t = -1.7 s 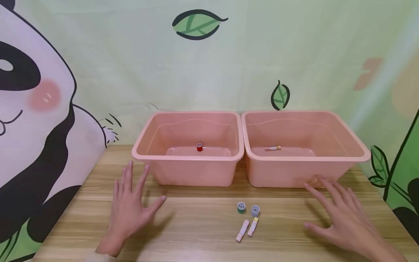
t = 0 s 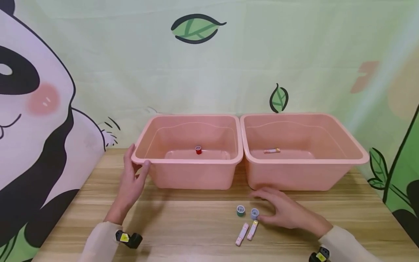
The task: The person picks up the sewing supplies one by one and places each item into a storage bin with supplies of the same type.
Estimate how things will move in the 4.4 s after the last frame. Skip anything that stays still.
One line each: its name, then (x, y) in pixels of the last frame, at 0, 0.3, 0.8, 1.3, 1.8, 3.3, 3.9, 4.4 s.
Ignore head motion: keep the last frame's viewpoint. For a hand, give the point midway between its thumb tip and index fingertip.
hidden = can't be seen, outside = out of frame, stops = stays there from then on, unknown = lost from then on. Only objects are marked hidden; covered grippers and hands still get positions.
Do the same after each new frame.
light blue thread spool: (255, 214) (255, 214) (255, 214) (254, 214) (255, 209) (243, 194) (238, 162) (228, 141)
right hand: (247, 201) (248, 206) (249, 209) (249, 208) (249, 203) (239, 189) (234, 160) (224, 140)

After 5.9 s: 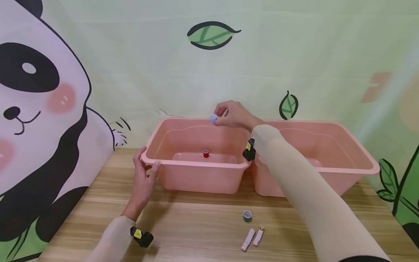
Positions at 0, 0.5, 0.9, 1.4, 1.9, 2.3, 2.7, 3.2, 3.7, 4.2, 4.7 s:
light blue thread spool: (214, 119) (214, 119) (223, 156) stops
right hand: (212, 122) (213, 122) (211, 120) (210, 120) (210, 120) (213, 126) (218, 133) (224, 146) (229, 155) (230, 172) (232, 190)

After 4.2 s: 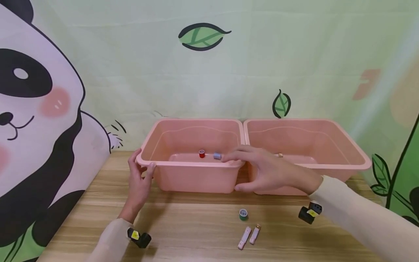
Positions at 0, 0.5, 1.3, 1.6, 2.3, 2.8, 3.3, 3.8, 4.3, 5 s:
right hand: (223, 172) (226, 189) (235, 203) (237, 205) (238, 209) (238, 209) (238, 208) (237, 206) (238, 204) (236, 202)

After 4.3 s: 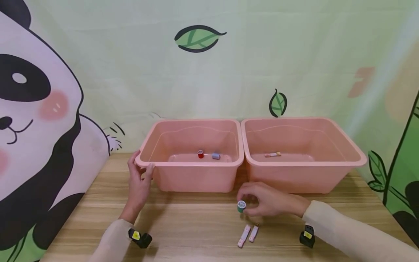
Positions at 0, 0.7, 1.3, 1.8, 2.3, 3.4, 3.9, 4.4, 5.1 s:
green thread spool: (242, 207) (240, 205) (239, 203) (239, 199) (238, 191) (233, 161) (227, 146) (222, 137) (215, 126)
right hand: (236, 203) (235, 201) (233, 199) (232, 196) (232, 187) (229, 160) (224, 147) (219, 139) (212, 128)

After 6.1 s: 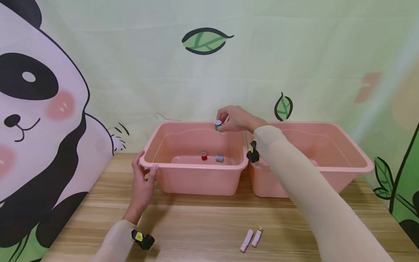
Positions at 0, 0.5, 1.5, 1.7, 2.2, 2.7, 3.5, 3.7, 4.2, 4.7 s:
green thread spool: (218, 125) (229, 162) stops
right hand: (215, 128) (212, 124) (220, 125) (222, 126) (229, 134) (237, 141) (250, 158) (249, 165) (248, 187) (248, 202)

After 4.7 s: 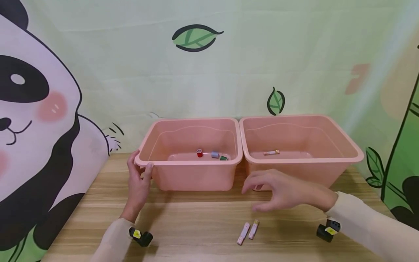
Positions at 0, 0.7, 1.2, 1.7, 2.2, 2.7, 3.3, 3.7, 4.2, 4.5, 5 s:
white packet with gold tip: (253, 229) (253, 229) (253, 229) (253, 229) (253, 229) (253, 229) (253, 227) (252, 221) (251, 211) (253, 208) (256, 202)
right hand: (242, 196) (246, 211) (248, 219) (248, 222) (248, 222) (249, 221) (248, 220) (248, 215) (248, 205) (249, 203) (253, 196)

